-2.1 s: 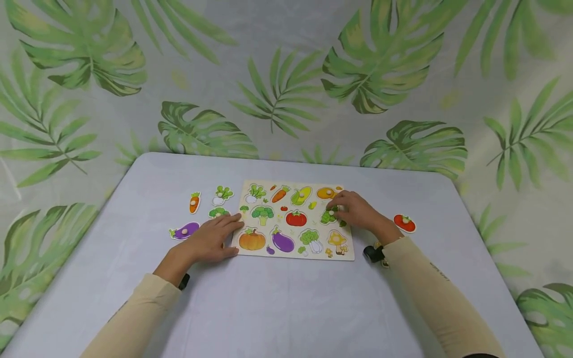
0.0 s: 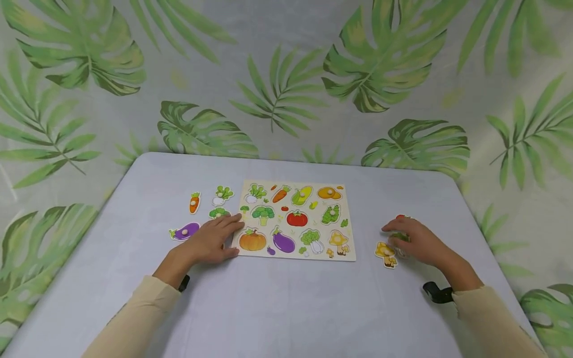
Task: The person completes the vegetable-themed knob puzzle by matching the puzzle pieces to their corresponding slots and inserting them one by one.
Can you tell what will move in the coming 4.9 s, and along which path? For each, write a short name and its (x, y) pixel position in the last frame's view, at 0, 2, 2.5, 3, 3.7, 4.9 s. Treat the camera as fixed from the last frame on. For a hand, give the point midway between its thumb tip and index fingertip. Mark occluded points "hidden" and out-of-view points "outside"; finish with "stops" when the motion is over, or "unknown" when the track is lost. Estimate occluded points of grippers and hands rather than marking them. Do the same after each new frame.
yellow mushroom puzzle piece: (386, 255) (386, 255) (388, 256) (387, 248) (373, 240) (343, 241)
right hand: (389, 235) (388, 253) (391, 253) (389, 246) (375, 238) (348, 238)

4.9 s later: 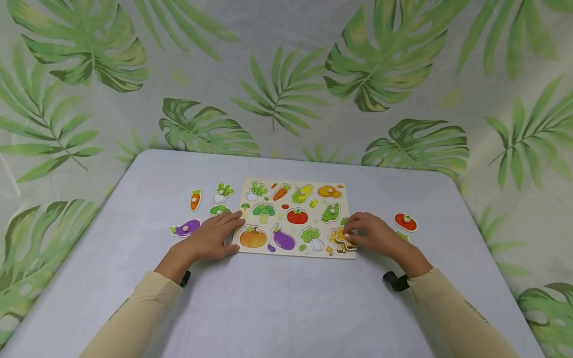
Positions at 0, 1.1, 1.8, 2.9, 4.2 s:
right hand: (347, 237) (342, 239) (341, 238) (340, 239) (405, 231)

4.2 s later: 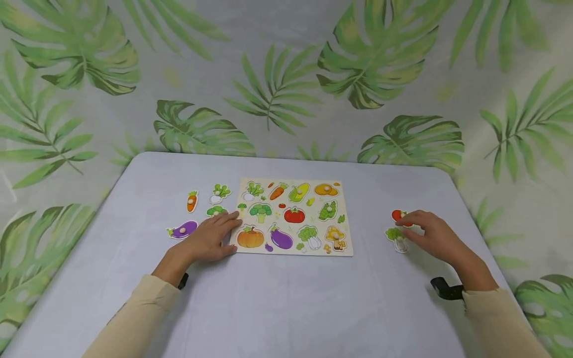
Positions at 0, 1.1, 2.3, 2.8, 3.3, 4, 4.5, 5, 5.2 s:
green and white cabbage puzzle piece: (397, 239) (397, 238) (394, 237) (380, 229) (361, 219) (332, 216) (316, 227) (311, 234) (310, 236)
right hand: (401, 228) (402, 241) (399, 238) (386, 229) (366, 221) (338, 218) (321, 226) (316, 234) (315, 235)

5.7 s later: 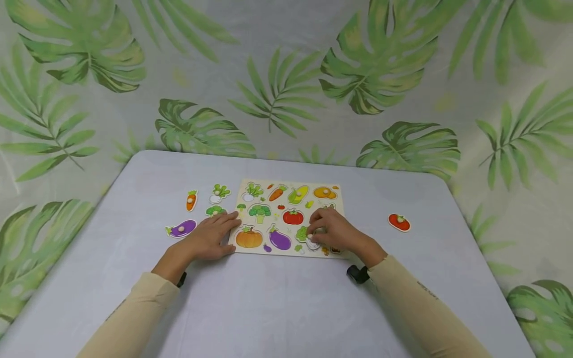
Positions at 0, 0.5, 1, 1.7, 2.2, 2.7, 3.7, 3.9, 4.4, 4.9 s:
right hand: (313, 237) (313, 237) (312, 239) (313, 240) (339, 224) (377, 209) (400, 219) stops

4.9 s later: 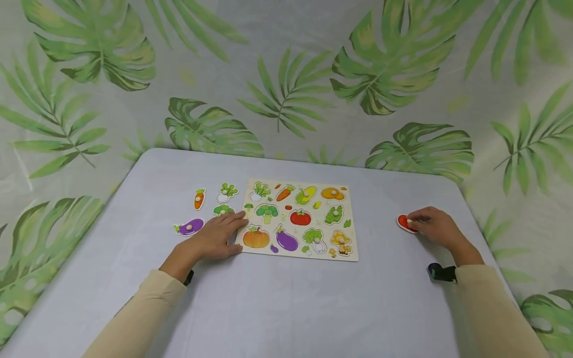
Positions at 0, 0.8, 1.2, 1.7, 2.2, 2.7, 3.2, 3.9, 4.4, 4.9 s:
red tomato puzzle piece: (407, 223) (378, 215) (362, 214) (339, 215) (323, 212) (312, 214) (304, 215) (301, 217) stops
right hand: (410, 220) (380, 212) (364, 213) (341, 214) (325, 212) (314, 212) (307, 213) (302, 215) stops

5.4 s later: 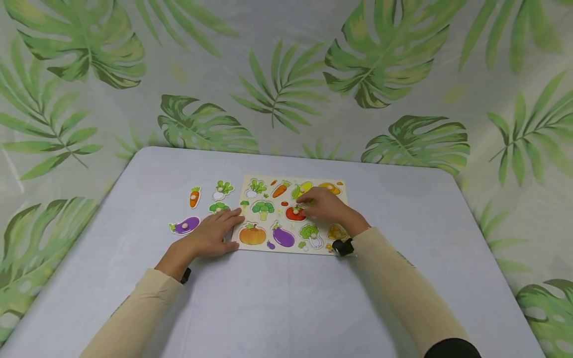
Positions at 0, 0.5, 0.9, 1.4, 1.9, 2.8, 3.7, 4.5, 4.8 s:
left hand: (246, 231) (246, 231) (245, 230) (246, 230) (246, 231) (234, 221) (202, 224) (193, 227) (193, 227)
right hand: (304, 207) (348, 211) (358, 220) (352, 221) (348, 219) (346, 222) stops

